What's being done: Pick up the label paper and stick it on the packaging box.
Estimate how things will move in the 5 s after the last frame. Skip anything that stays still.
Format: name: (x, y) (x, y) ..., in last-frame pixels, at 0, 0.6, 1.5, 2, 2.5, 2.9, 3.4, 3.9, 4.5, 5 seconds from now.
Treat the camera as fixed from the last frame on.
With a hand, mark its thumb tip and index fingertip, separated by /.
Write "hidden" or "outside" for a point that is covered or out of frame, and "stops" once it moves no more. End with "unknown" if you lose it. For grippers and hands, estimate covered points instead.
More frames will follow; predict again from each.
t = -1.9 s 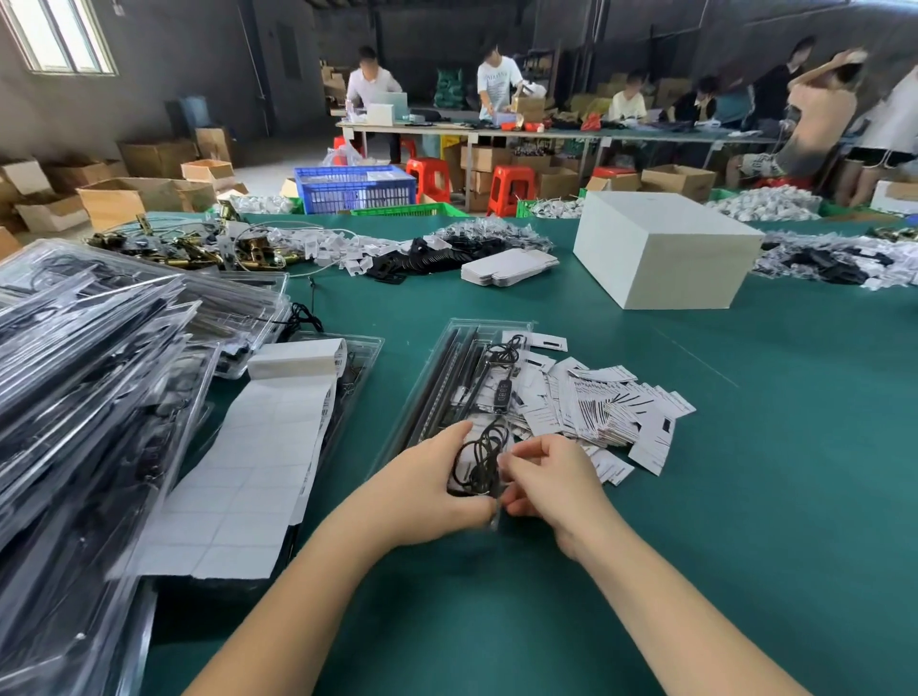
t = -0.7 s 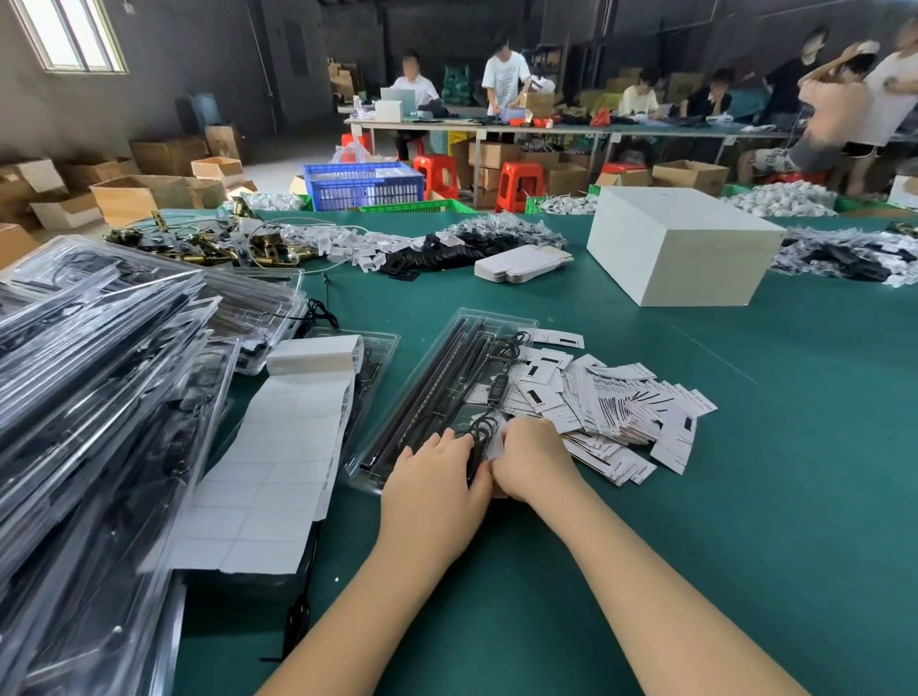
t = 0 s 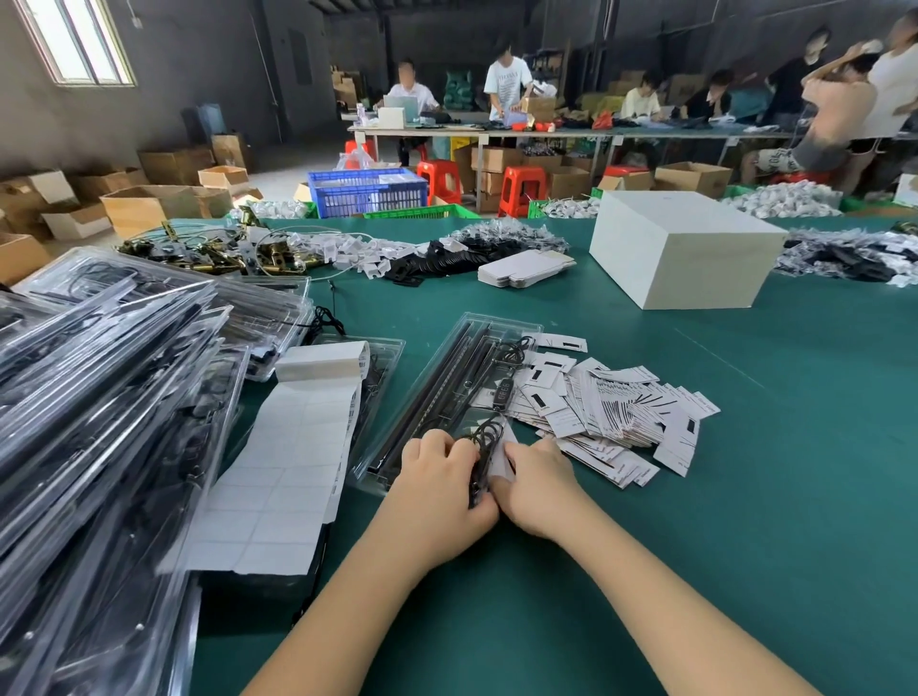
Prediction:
white printed insert card: hidden hidden hidden (517, 453) (522, 455) (536, 423) (514, 469) (479, 446) stops
left hand: (491, 488)/(474, 455) (488, 507)/(479, 441) (448, 460)/(457, 436) (446, 461)/(455, 442) (447, 460)/(456, 439) (448, 461)/(458, 441) (449, 462)/(458, 443) (448, 464)/(459, 442) (450, 466)/(460, 442) (459, 471)/(465, 449)
right hand: (490, 473)/(503, 461) (470, 496)/(505, 470) (497, 463)/(509, 453) (540, 461)/(534, 472) (533, 467)/(531, 440) (551, 451)/(553, 443) (544, 451)/(530, 446) (495, 440)/(488, 420) (490, 432)/(508, 403) (481, 437)/(488, 414)

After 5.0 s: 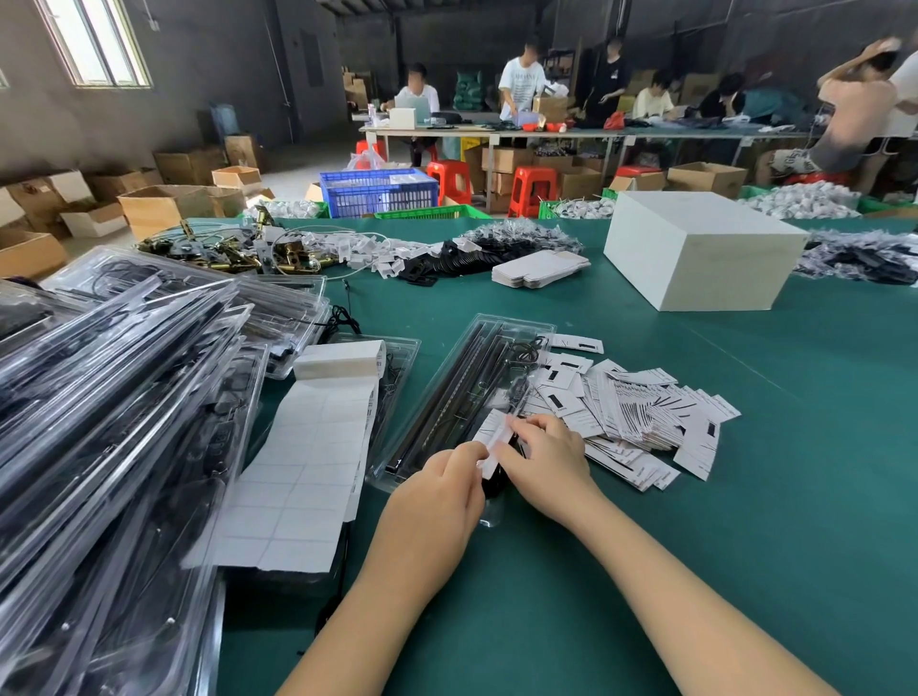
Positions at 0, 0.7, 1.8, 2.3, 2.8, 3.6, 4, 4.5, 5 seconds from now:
left hand: (478, 471)/(484, 449) (495, 507)/(495, 477) (505, 511)/(499, 477) (502, 512)/(466, 435) (504, 506)/(479, 457) (477, 471)/(484, 464) (472, 465)/(478, 463) (465, 460)/(475, 465) (463, 459)/(474, 469)
right hand: (498, 438)/(504, 414) (499, 456)/(508, 415) (519, 425)/(516, 406) (509, 457)/(518, 440) (516, 475)/(509, 465) (506, 503)/(484, 473) (508, 501)/(482, 477) (503, 495)/(475, 473) (513, 503)/(479, 480)

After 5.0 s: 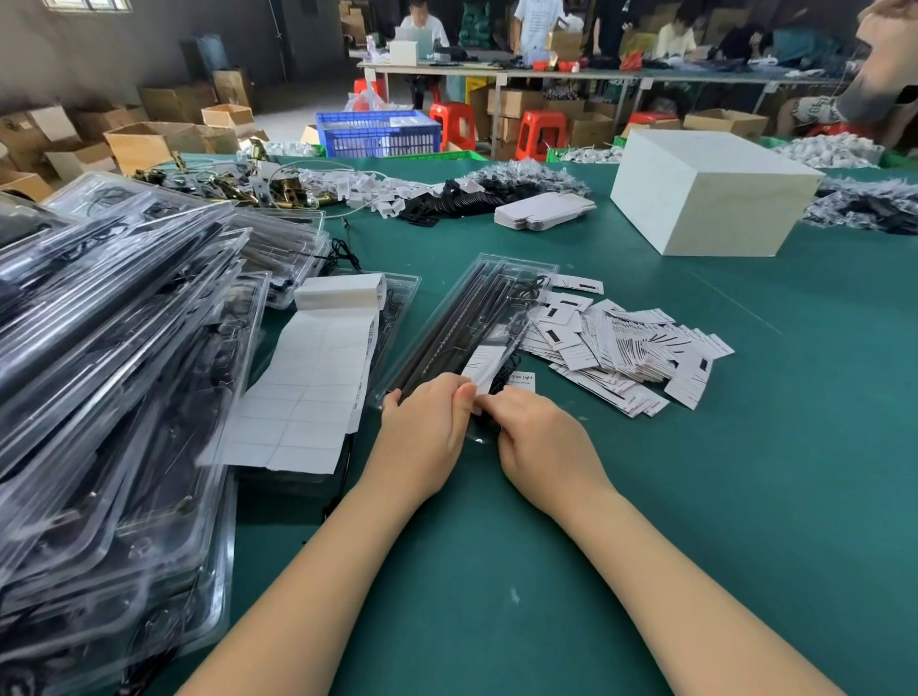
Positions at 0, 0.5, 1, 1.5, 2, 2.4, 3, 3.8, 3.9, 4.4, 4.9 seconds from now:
left hand: (461, 380)/(471, 393) (459, 375)/(467, 389) (481, 396)/(476, 393) (453, 371)/(464, 392) (455, 368)/(468, 392) (457, 370)/(469, 392) (460, 375)/(468, 397) (501, 434)/(489, 383) (500, 433)/(489, 383) (499, 430)/(494, 379) (472, 430)/(465, 430)
right hand: (507, 423)/(476, 404) (508, 422)/(487, 402) (505, 425)/(464, 401) (490, 413)/(470, 387) (491, 391)/(471, 381) (500, 408)/(498, 404) (487, 391)/(475, 385) (520, 414)/(511, 401) (525, 410)/(515, 402) (496, 385)/(482, 368) (499, 415)/(482, 368)

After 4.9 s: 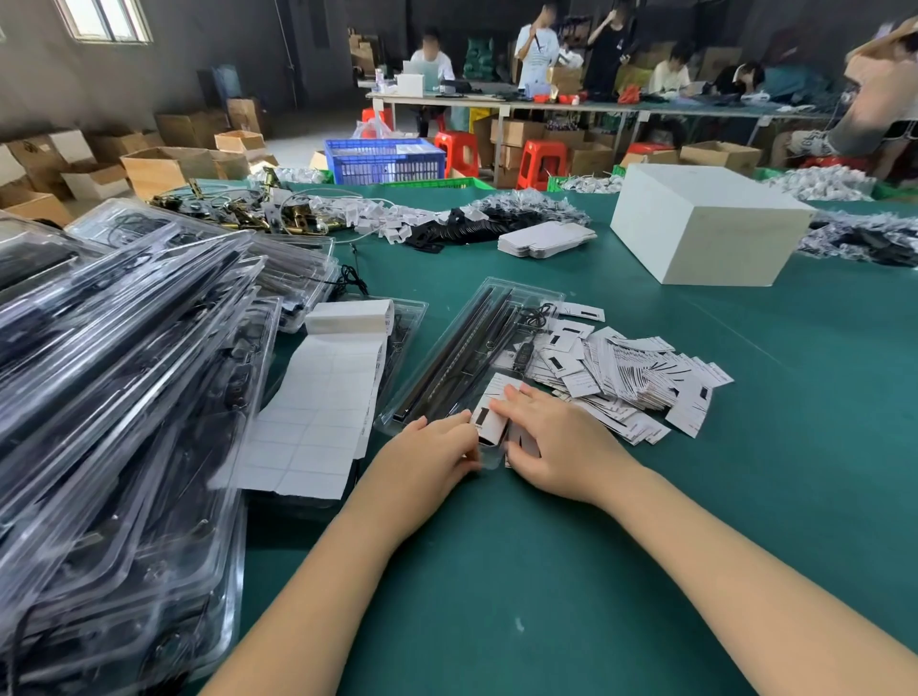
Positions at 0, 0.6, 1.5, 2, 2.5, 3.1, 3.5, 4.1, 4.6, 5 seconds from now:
clear blister package with black rods and cable: (472, 366) (479, 363) (491, 364) stops
white printed insert card: (496, 408) (507, 398) (516, 396) (523, 392) (521, 395) (521, 397) (522, 402) (518, 403) (516, 399) (527, 415)
left hand: (477, 455)/(470, 455) (498, 438)/(488, 418) (466, 418)/(465, 419) (488, 414)/(490, 419) (506, 425)/(498, 430) (504, 421)/(494, 436) (505, 433)/(497, 441) (500, 435)/(494, 445) (498, 437)/(494, 447) (504, 466)/(498, 478)
right hand: (504, 441)/(487, 394) (513, 441)/(515, 443) (519, 430)/(528, 436) (528, 431)/(534, 429) (523, 435)/(533, 434) (524, 434)/(532, 436) (525, 438)/(533, 440) (514, 460)/(521, 441) (523, 357)/(528, 365) (515, 368)/(518, 365)

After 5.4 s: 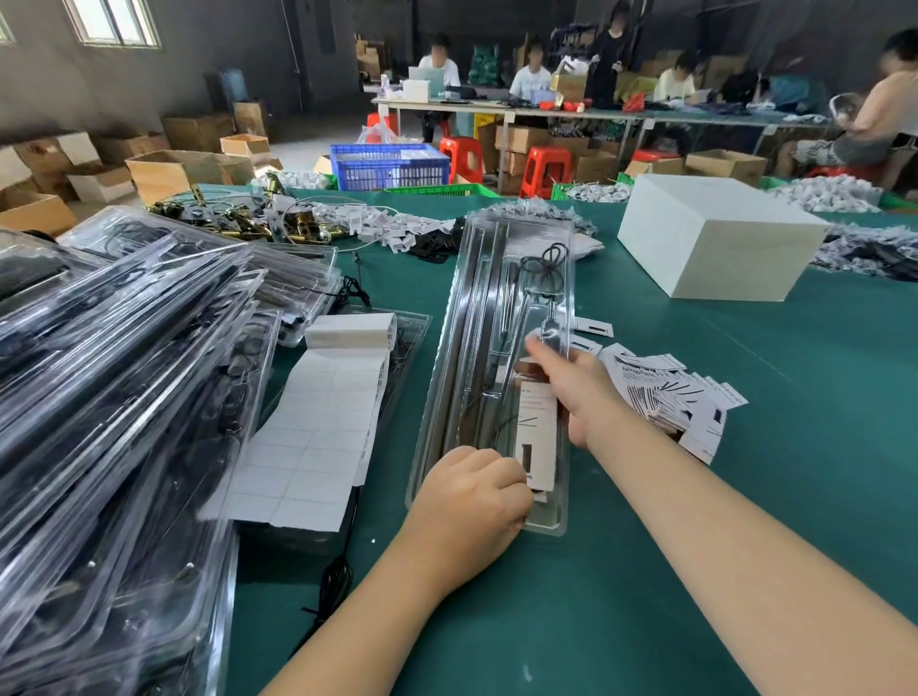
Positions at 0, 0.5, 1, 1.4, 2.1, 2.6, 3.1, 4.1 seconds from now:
clear blister package with black rods and cable: (501, 366) (511, 363) (514, 371) (521, 380) (521, 401) (520, 406) (507, 392) (486, 398)
white printed insert card: (536, 436) (538, 433) (542, 437) (551, 436) (549, 445) (552, 455) (540, 448) (522, 437)
left hand: (507, 499)/(508, 519) (504, 489)/(509, 513) (505, 486)/(509, 511) (524, 482)/(522, 500) (526, 487)/(529, 504) (521, 506)/(521, 522) (513, 505)/(512, 522) (503, 498)/(502, 510)
right hand: (522, 341)/(533, 355) (531, 347)/(544, 346) (535, 352)/(548, 351) (546, 356)/(555, 354) (560, 364)/(556, 376) (548, 376)/(552, 385) (553, 343)/(542, 373) (538, 391)/(541, 430)

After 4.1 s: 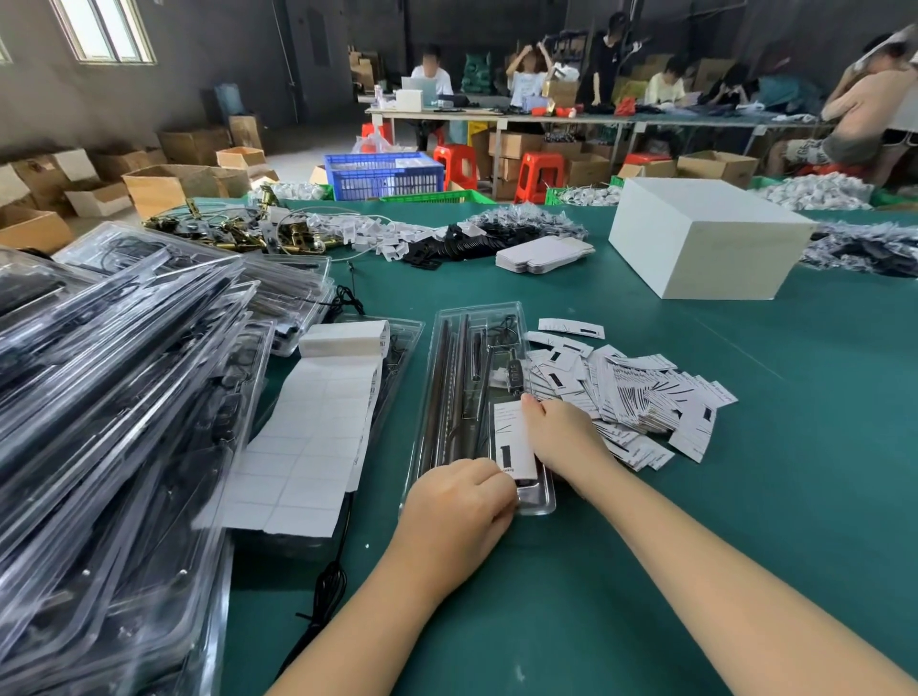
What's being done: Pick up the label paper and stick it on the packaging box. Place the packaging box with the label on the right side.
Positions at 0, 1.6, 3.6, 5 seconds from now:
clear blister package with black rods and cable: (478, 402) (562, 312) (569, 466) (570, 465)
white barcode label sheet: (304, 428) (304, 428) (415, 335) (459, 371)
left hand: (495, 500)/(494, 511) (503, 432)/(506, 444) (500, 436)/(513, 414) (537, 416)/(547, 413)
right hand: (529, 394)/(534, 432) (588, 298)/(614, 312) (511, 316)/(511, 313) (551, 423)/(559, 402)

